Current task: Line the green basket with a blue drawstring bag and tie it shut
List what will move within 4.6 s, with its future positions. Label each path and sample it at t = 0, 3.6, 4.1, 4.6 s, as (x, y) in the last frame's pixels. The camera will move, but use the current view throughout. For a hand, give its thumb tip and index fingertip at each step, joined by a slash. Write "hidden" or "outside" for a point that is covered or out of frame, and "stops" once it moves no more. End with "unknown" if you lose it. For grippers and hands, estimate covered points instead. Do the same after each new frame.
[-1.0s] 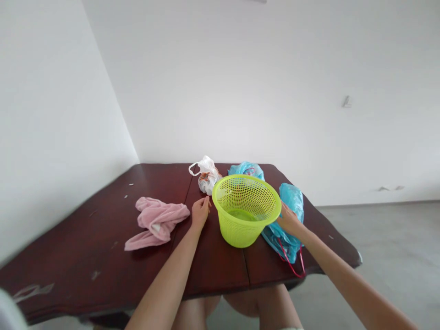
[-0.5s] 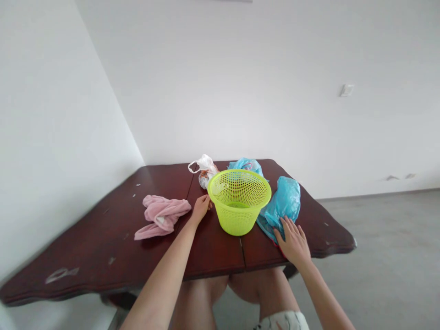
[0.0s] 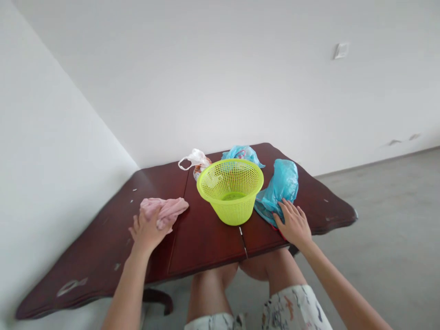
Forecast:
green plastic basket: (231, 192) (235, 203) (232, 208) (242, 200)
pink cloth: (164, 210) hidden (228, 185) (145, 195)
blue drawstring bag: (280, 190) (268, 224) stops
left hand: (171, 219)/(160, 208) (243, 210)/(217, 199) (239, 208)/(215, 194) (183, 250)/(182, 217)

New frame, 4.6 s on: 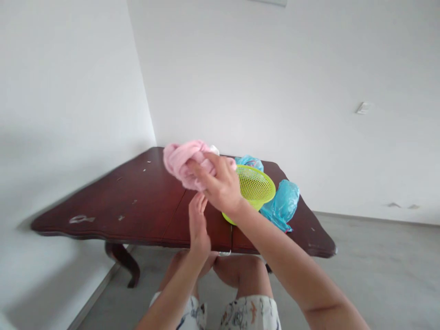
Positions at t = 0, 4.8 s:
pink cloth: (190, 162) (141, 223)
blue drawstring bag: (283, 204) (267, 208)
left hand: (199, 212)/(200, 190) (240, 205)/(229, 167)

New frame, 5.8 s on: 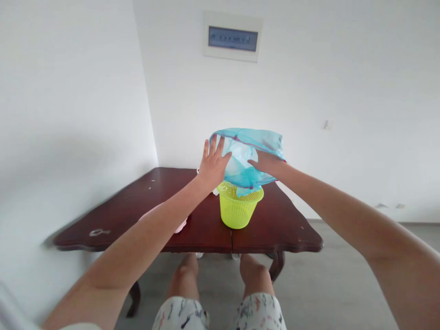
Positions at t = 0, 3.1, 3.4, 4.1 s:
blue drawstring bag: (245, 158) (244, 191) (242, 191) (241, 188)
left hand: (221, 167)/(232, 155) (225, 184)/(231, 177) (220, 191)/(223, 180) (233, 203)/(230, 201)
right hand: (248, 162)/(251, 147) (248, 178)/(245, 188) unknown

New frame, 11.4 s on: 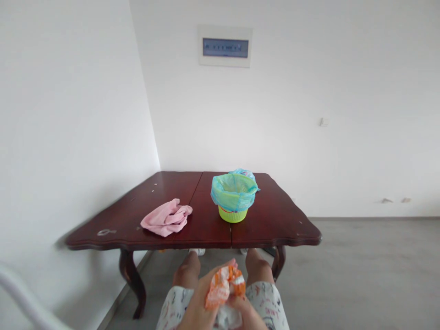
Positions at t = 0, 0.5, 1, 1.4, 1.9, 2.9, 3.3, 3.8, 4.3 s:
white and orange plastic bag: (225, 289) (237, 275) (227, 292) (221, 182) (237, 191) stops
left hand: (223, 288)/(225, 262) (236, 321)/(226, 258) (238, 312)/(227, 266) (231, 190)/(212, 168) (238, 199)/(238, 193) (221, 207)/(223, 206) (226, 213)/(226, 209) (233, 211)/(231, 206) (229, 202)/(225, 202)
right hand: (225, 297)/(216, 291) (234, 278)/(234, 264) (227, 283)/(220, 302) (235, 281)/(219, 301) (233, 300)/(227, 324) (249, 214)/(246, 209) (246, 209)/(244, 210) (244, 203)/(244, 205) (251, 203)/(256, 204)

